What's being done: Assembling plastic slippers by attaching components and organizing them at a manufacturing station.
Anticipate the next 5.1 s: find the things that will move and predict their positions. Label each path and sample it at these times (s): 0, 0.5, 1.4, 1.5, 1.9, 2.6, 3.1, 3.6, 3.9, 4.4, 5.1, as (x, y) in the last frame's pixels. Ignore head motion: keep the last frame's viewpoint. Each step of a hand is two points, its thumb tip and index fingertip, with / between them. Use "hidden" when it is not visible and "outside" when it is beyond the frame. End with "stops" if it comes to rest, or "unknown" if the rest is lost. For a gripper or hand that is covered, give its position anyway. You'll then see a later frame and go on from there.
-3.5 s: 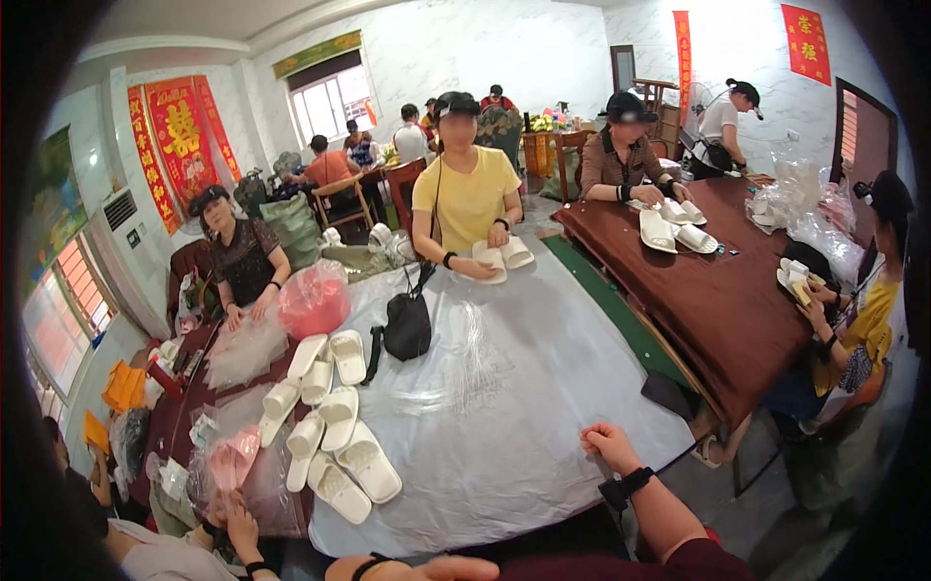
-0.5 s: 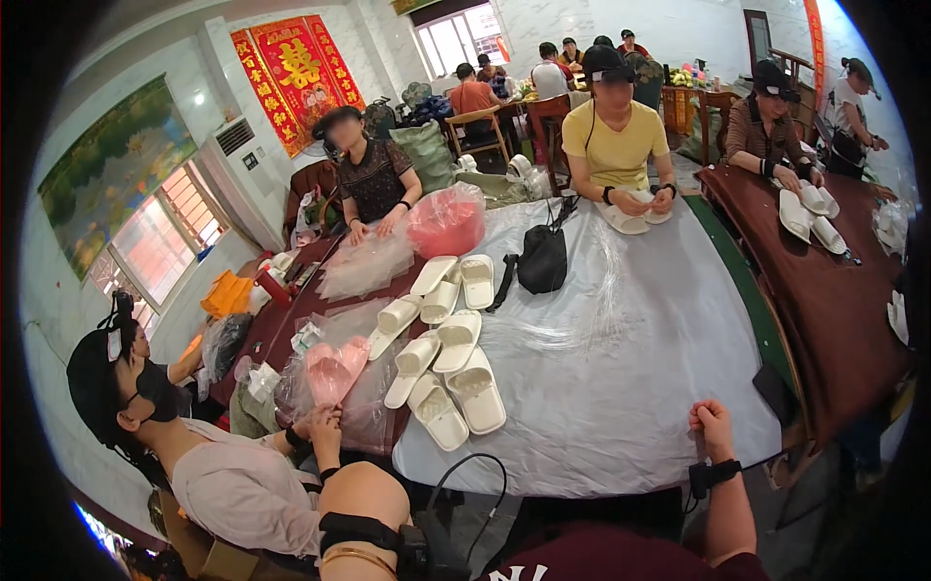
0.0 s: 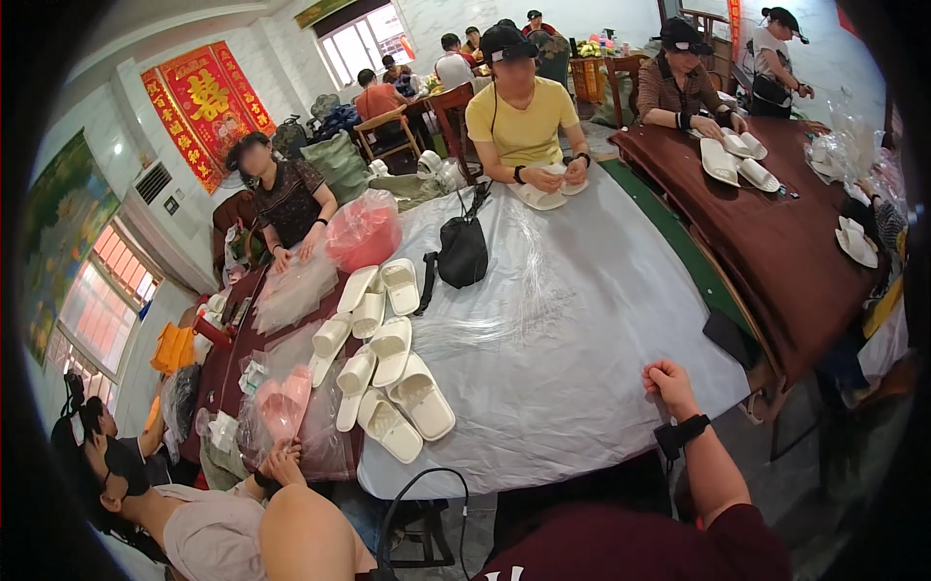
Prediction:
pair of white slippers: (372, 367) (372, 367) (372, 367) (372, 367) (372, 367) (370, 378) (366, 363) (450, 361) (536, 395) (565, 385) (565, 388)
right hand: (650, 369)/(645, 371) (648, 370)/(644, 372) (694, 349)/(693, 339) (712, 338)/(716, 316) (727, 341)/(741, 313) (689, 367)/(692, 351) (673, 373)/(677, 358) (598, 388)/(599, 356) (587, 396)/(582, 367) (610, 371)/(607, 358) (606, 379)/(612, 351)

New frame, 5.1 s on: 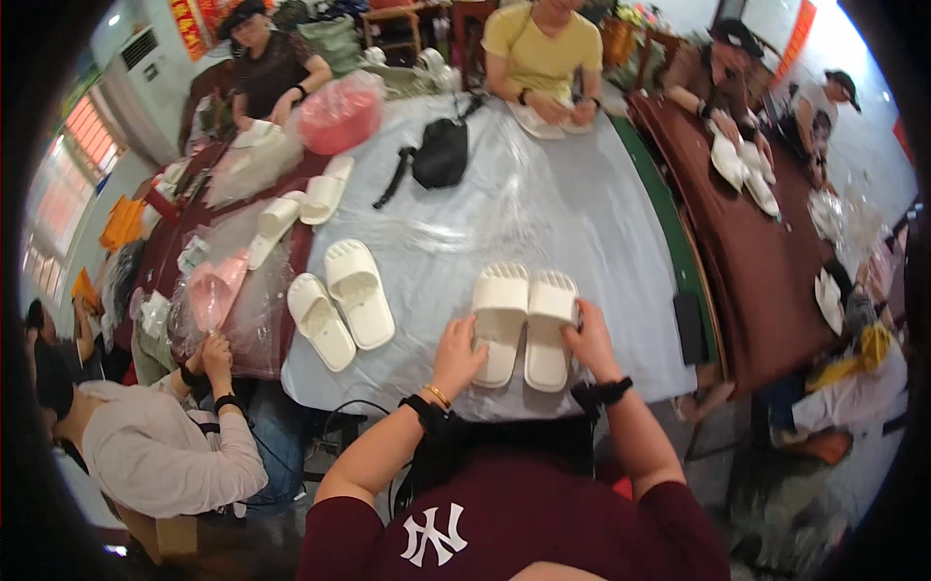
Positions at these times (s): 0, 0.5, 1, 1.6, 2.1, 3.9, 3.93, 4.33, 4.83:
pair of white slippers: (524, 325) (526, 331) (524, 333) (525, 335) (526, 336) (505, 337) stops
left hand: (485, 348)/(475, 321) (512, 348)/(503, 327) (522, 362)/(511, 333) (525, 363)/(516, 335) (524, 362)/(516, 334) (502, 349)/(495, 335) stops
right hand: (566, 329)/(579, 302) (566, 329)/(575, 306) (566, 336)/(573, 315) (570, 341)/(576, 317) (573, 340)/(577, 318) (640, 323)/(646, 302) (659, 316)/(666, 296) (735, 338)/(759, 327) (728, 336)/(755, 325)

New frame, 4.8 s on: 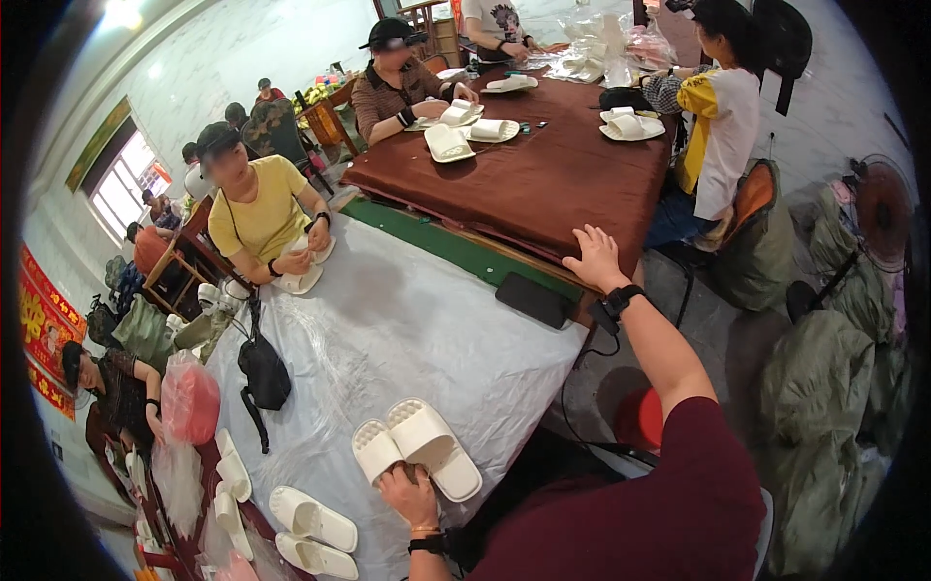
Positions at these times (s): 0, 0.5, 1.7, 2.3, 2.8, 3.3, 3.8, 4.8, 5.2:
right hand: (567, 262)/(579, 228) (487, 347)/(480, 331) (483, 393)/(476, 375) (485, 392)/(477, 377) unknown

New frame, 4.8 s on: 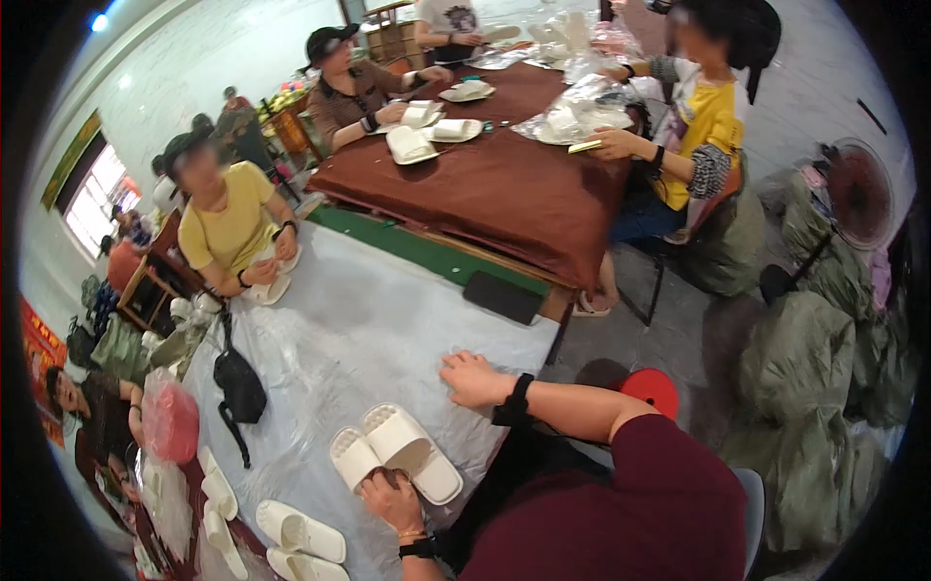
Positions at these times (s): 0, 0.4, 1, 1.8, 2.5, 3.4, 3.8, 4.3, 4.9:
pair of white slippers: (394, 460) (394, 460) (394, 460) (399, 461) (387, 481) (420, 446) (411, 446) (415, 453) (408, 456)
left hand: (401, 473)/(385, 471) (409, 469)/(394, 466) (410, 467)/(393, 463) (398, 458)/(394, 464) (396, 484)/(378, 483) (440, 478)/(413, 469) (438, 482)/(402, 473) (321, 536)/(306, 538) (306, 540)/(300, 546)
right hand: (460, 395)/(451, 377) (472, 393)/(459, 369) (472, 395)/(459, 368) (476, 393)/(459, 366) (466, 407)/(450, 383) (450, 406)/(430, 386) (444, 407)/(419, 385) (442, 417)/(416, 397) (439, 421)/(416, 399)

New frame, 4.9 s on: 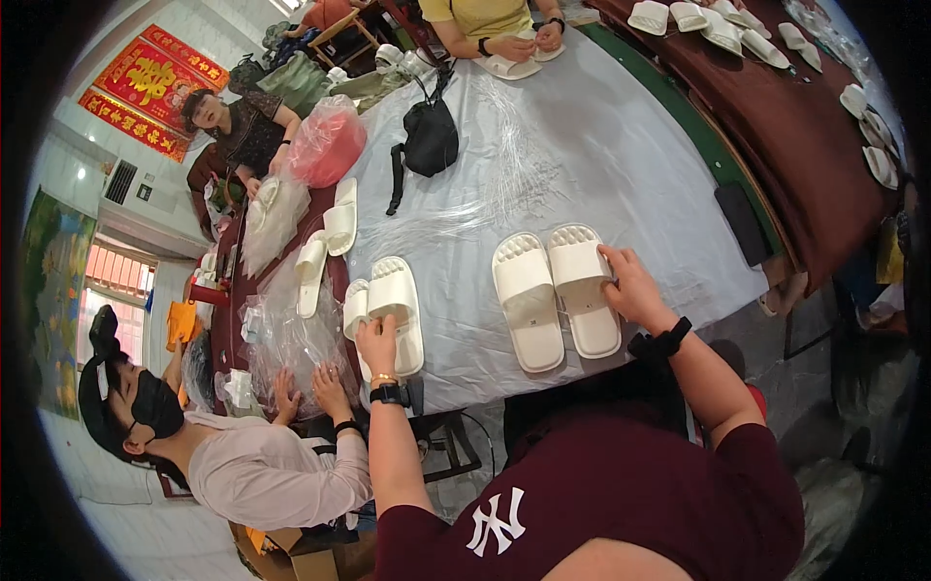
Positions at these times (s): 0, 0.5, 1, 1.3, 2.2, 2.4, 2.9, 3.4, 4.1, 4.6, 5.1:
pair of white slippers: (557, 296) (554, 298) (543, 308) (517, 320) stops
bundle of clear plastic bags: hidden hidden hidden hidden (792, 67) (792, 67) (766, 143) (753, 146) (370, 78) (328, 276) (320, 295)
left hand: (391, 318)/(379, 319) (500, 334)/(479, 316) (490, 313)/(485, 307) (466, 332)/(458, 327) (519, 324)/(504, 291) (518, 323)/(502, 292) (526, 320)/(512, 287) (529, 324)/(511, 295) (543, 340)/(530, 323) (555, 346)/(543, 323) (551, 339)/(545, 324)
right hand: (610, 284)/(604, 249) (605, 283)/(604, 252) (588, 286)/(583, 260) (558, 298)/(551, 273) (669, 255)/(665, 240) (808, 245)/(804, 239) (842, 162)/(833, 165) (821, 180)/(814, 177) (506, 13)/(489, 8) (382, 255)/(386, 257) (409, 275)/(418, 276)

